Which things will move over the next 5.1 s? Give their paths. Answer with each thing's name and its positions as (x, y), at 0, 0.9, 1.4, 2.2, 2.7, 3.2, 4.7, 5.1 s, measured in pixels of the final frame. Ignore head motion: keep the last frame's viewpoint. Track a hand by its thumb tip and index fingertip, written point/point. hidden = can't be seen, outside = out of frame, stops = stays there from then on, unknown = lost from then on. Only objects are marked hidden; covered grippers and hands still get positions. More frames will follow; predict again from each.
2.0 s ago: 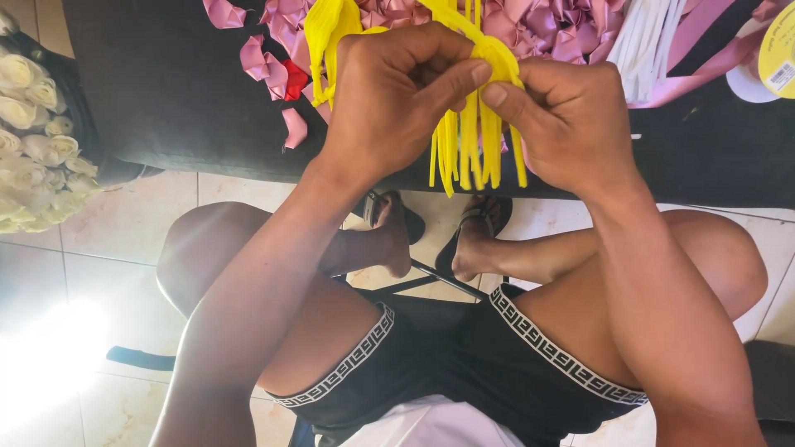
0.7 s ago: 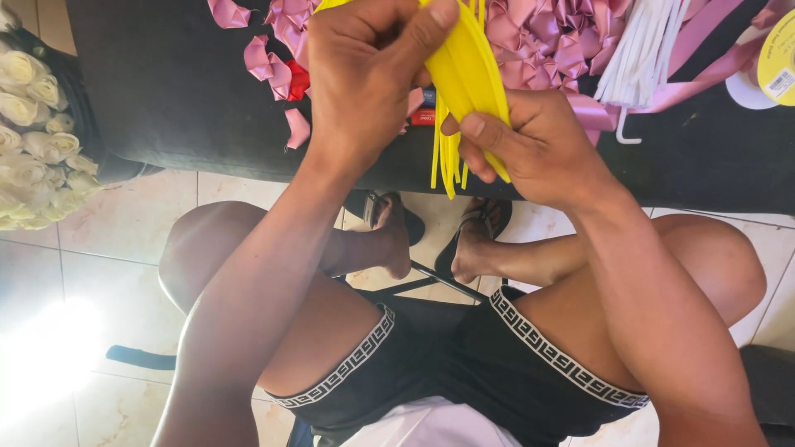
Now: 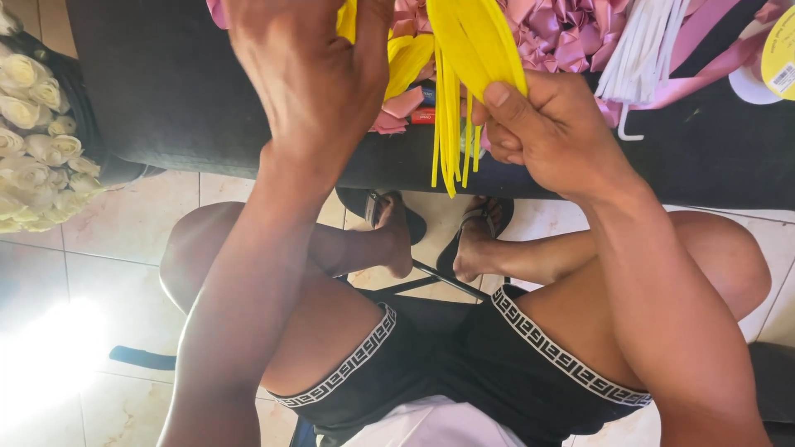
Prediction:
yellow pipe-cleaner petal: (476, 43) (495, 31) (498, 42) (456, 52) (456, 32) (465, 31) (475, 66) (505, 109)
left hand: outside/(366, 17) (485, 51)/(480, 69) (486, 53)/(484, 65) outside/(422, 11) outside/(404, 5) outside (456, 16)/(454, 10) (507, 102)/(509, 90)
right hand: (490, 93)/(477, 128) (499, 80)/(501, 122) (492, 90)/(465, 108) (495, 101)/(518, 136) (514, 75)/(518, 118) (535, 63)/(541, 113) (531, 71)/(546, 122) (523, 85)/(533, 134)

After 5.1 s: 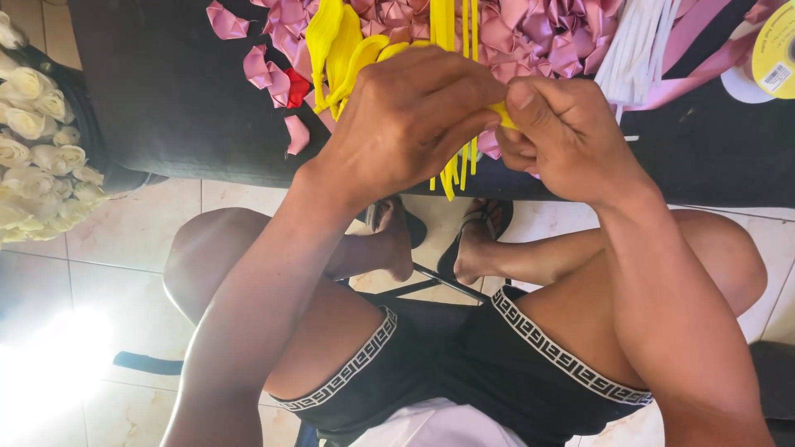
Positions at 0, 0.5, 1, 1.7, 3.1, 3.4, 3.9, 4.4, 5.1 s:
yellow pipe-cleaner petal: (497, 114) (505, 112) (502, 114) (497, 102) (474, 113) (472, 58) (449, 135) (440, 103) (442, 135)
left hand: (498, 107)/(499, 95) (489, 110)/(498, 106) (479, 102)/(497, 95) (482, 94)/(487, 88) (439, 125)/(438, 130) (454, 65)/(454, 75) (483, 104)/(489, 119) (485, 81)/(484, 71) (482, 87)/(488, 70)
right hand: (513, 91)/(526, 138) (520, 95)/(524, 140) (514, 94)/(529, 135) (534, 80)/(534, 90) (491, 88)/(495, 107) (484, 69)/(484, 93) (507, 88)/(487, 90) (504, 82)/(496, 67) (505, 86)/(523, 47)

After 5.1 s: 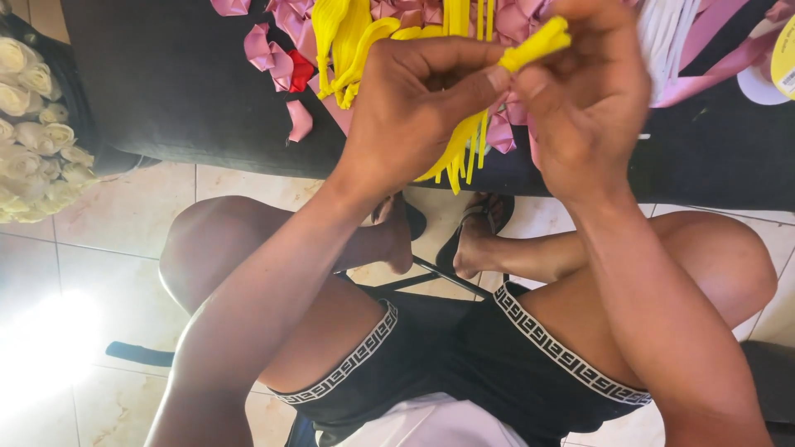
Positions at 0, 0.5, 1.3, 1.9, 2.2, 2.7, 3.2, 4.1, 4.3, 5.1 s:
yellow pipe-cleaner petal: (462, 127) (459, 94) (472, 87) (477, 125) (470, 118) (453, 139) (520, 104) (501, 101) (499, 87) (508, 72)
left hand: (509, 77)/(515, 58) (498, 67)/(500, 53) (502, 77)/(501, 47) (510, 65)/(515, 54) (504, 73)/(503, 64) (502, 90)/(498, 100) (509, 110)/(503, 104) (515, 103)/(503, 106) (502, 92)/(498, 104) (512, 79)/(512, 84)
right hand: (534, 76)/(555, 34) (505, 83)/(518, 47) (532, 72)/(497, 55) (518, 56)/(544, 24) (528, 52)/(532, 55) (540, 64)/(509, 62) (520, 108)/(516, 93) (501, 98)/(513, 88) (509, 90)/(534, 59) (513, 79)/(515, 83)

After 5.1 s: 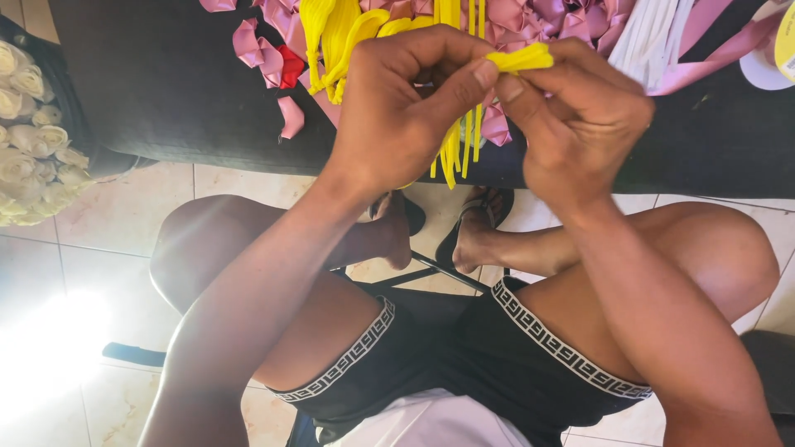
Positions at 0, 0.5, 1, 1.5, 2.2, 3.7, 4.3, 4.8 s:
yellow pipe-cleaner petal: (494, 63) (500, 64) (497, 90) (458, 110) (440, 88) (515, 114) (496, 21) (477, 21)
left hand: (497, 70)/(497, 75) (483, 73)/(484, 69) (479, 92)/(474, 98) (494, 99)/(492, 92) (482, 67)/(480, 73) (489, 98)/(482, 115) (406, 10)/(461, 31) (487, 50)/(485, 67)
right hand: (500, 70)/(503, 74) (530, 60)/(517, 71) (503, 76)/(519, 76) (494, 101)/(512, 89) (529, 61)/(532, 51) (525, 104)/(529, 105) (515, 53)/(516, 62) (499, 60)/(503, 53)

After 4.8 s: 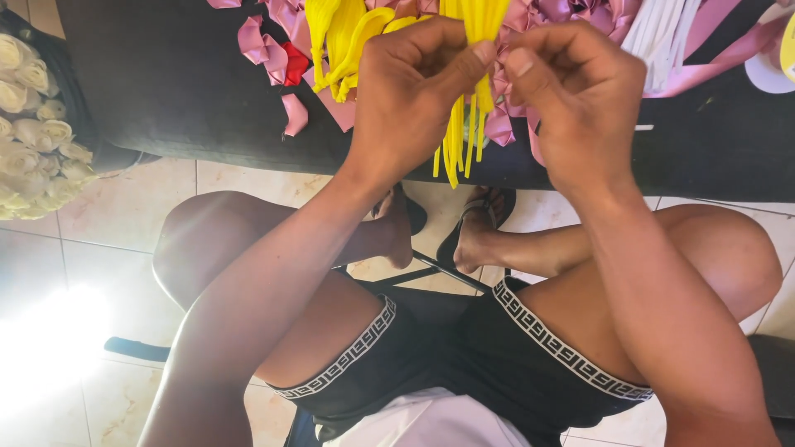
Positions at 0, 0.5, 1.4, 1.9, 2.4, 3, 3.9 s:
yellow pipe-cleaner petal: (483, 17) (552, 20) (581, 30) (606, 34) (597, 48) (563, 25) (586, 35)
left hand: (494, 47)/(491, 64) (514, 78)/(510, 80) (521, 94)/(509, 115) (526, 96)/(512, 126) (526, 108)/(517, 134) (512, 85)/(496, 109) (502, 99)/(496, 130)
right hand: (505, 57)/(509, 50) (519, 42)/(519, 66) (522, 72)/(470, 47) (564, 29)/(506, 22) outside (557, 21)/(553, 81) (512, 61)/(430, 61)

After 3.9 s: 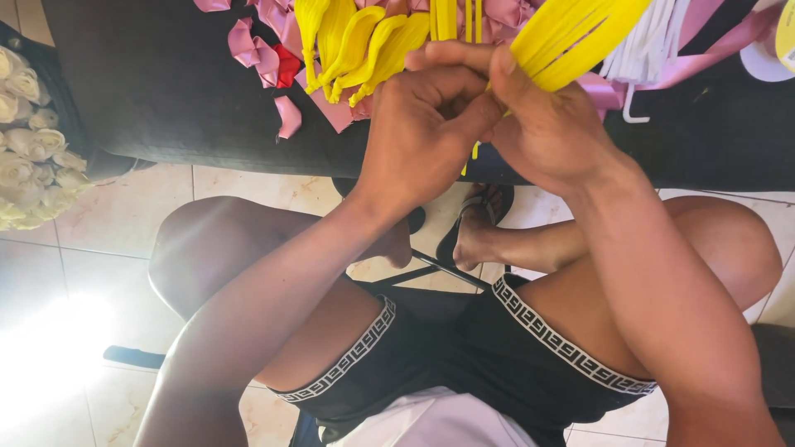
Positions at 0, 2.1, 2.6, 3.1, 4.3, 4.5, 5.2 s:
yellow pipe-cleaner petal: (579, 27) (562, 42) (579, 49) (562, 48) (524, 28) (507, 45) (475, 141)
left hand: (495, 96)/(490, 127) (466, 100)/(456, 139) (497, 102)/(496, 139) (478, 103)/(473, 149) (490, 101)/(488, 142) (496, 86)/(495, 95) (496, 83)/(532, 86)

